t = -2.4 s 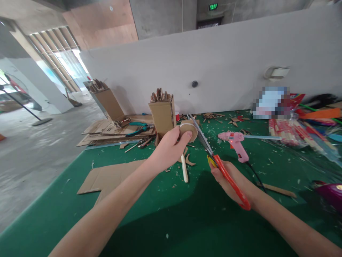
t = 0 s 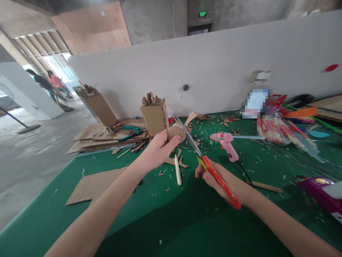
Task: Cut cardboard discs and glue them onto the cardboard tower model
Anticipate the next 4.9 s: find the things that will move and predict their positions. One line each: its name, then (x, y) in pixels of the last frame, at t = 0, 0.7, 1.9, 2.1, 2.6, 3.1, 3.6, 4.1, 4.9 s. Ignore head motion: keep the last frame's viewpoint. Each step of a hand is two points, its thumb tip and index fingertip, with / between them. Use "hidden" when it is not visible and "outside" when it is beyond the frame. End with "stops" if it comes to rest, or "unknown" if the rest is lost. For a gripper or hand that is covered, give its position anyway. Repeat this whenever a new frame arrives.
cardboard disc: (177, 133) (177, 135) (179, 139) (180, 137) (178, 137) (180, 141) (175, 135) (173, 134) (178, 137)
left hand: (182, 135)/(174, 146) (182, 137)/(175, 147) (183, 141)/(179, 147) (184, 136)/(182, 144) (181, 134)/(179, 143) (184, 138)/(177, 148) (181, 134)/(180, 138) (180, 133)/(180, 137) (183, 136)/(183, 141)
right hand: (200, 175)/(201, 177) (200, 168)/(207, 179) (204, 174)/(204, 180) (202, 171)/(203, 180) (203, 179)/(199, 177) (200, 171)/(210, 180) (199, 176)/(196, 169) (199, 176)/(196, 166) (200, 171)/(205, 176)

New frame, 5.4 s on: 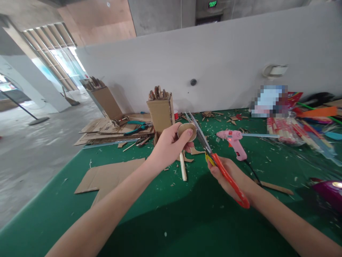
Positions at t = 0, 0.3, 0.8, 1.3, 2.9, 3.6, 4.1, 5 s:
red and yellow scissors: (212, 156) (212, 156) (211, 156) (213, 155) (211, 154) (214, 150) (202, 138) (189, 125)
cardboard disc: (187, 132) (185, 132) (183, 133) (184, 135) (186, 127) (189, 131) (178, 134) hidden
left hand: (193, 130)/(192, 138) (191, 131)/(189, 138) (189, 133)/(186, 140) (190, 135)/(186, 145) (191, 127)/(191, 132) (190, 128)/(190, 140) (182, 139)/(180, 143) (175, 168)/(178, 162)
right hand: (208, 165)/(213, 173) (207, 165)/(216, 174) (207, 171)/(212, 173) (205, 167)/(219, 172) (206, 166)/(204, 163) (207, 160)/(220, 168) unknown

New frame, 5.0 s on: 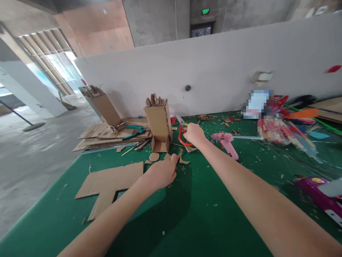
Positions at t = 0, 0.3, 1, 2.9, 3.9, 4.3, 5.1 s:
red and yellow scissors: (185, 129) (183, 134) (187, 136) (187, 136) (185, 135) (189, 139) (205, 156)
large notched cardboard sheet: (110, 181) (110, 181) (110, 181) hidden (169, 179) (165, 166) (144, 138)
left hand: (172, 170)/(174, 165) (170, 168)/(170, 167) (153, 159)/(160, 148) unknown
right hand: (182, 132)/(185, 128) (184, 131)/(184, 127) (197, 174)/(192, 167) (194, 179)/(189, 176) (187, 141)/(188, 137) unknown

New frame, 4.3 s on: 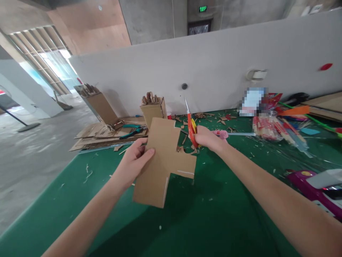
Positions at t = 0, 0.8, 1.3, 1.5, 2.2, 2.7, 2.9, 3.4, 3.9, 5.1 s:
red and yellow scissors: (185, 137) (199, 152) (194, 162) (192, 162) (194, 167) (195, 188) (197, 191) (201, 145) (194, 140) (196, 147)
large notched cardboard sheet: (159, 161) (139, 135) (150, 148) (150, 150) (151, 151) (152, 176) (141, 188) (104, 192) stops
small cardboard square: hidden hidden hidden (174, 131) (174, 131) (174, 131) (174, 131) (174, 131) (189, 150) (166, 163)
left hand: (156, 150)/(156, 141) (133, 138)/(124, 135) (144, 153)/(138, 150) (144, 153)/(138, 151) (148, 159)/(141, 152) (144, 178)/(136, 171) (128, 179)/(122, 171) (168, 183)/(168, 166) (197, 162)/(199, 155) (163, 173)/(164, 160)

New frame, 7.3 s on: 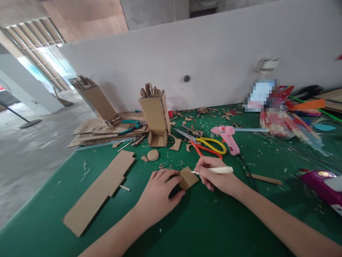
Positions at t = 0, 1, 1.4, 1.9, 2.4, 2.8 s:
white pen: (215, 171) (203, 179) stops
left hand: (181, 191)/(183, 182) (188, 194)/(183, 184) (187, 192)/(183, 175) (184, 191)/(184, 169) (181, 192)/(185, 168) (181, 192)/(185, 167)
right hand: (193, 169)/(196, 171) (190, 176)/(195, 181) stops

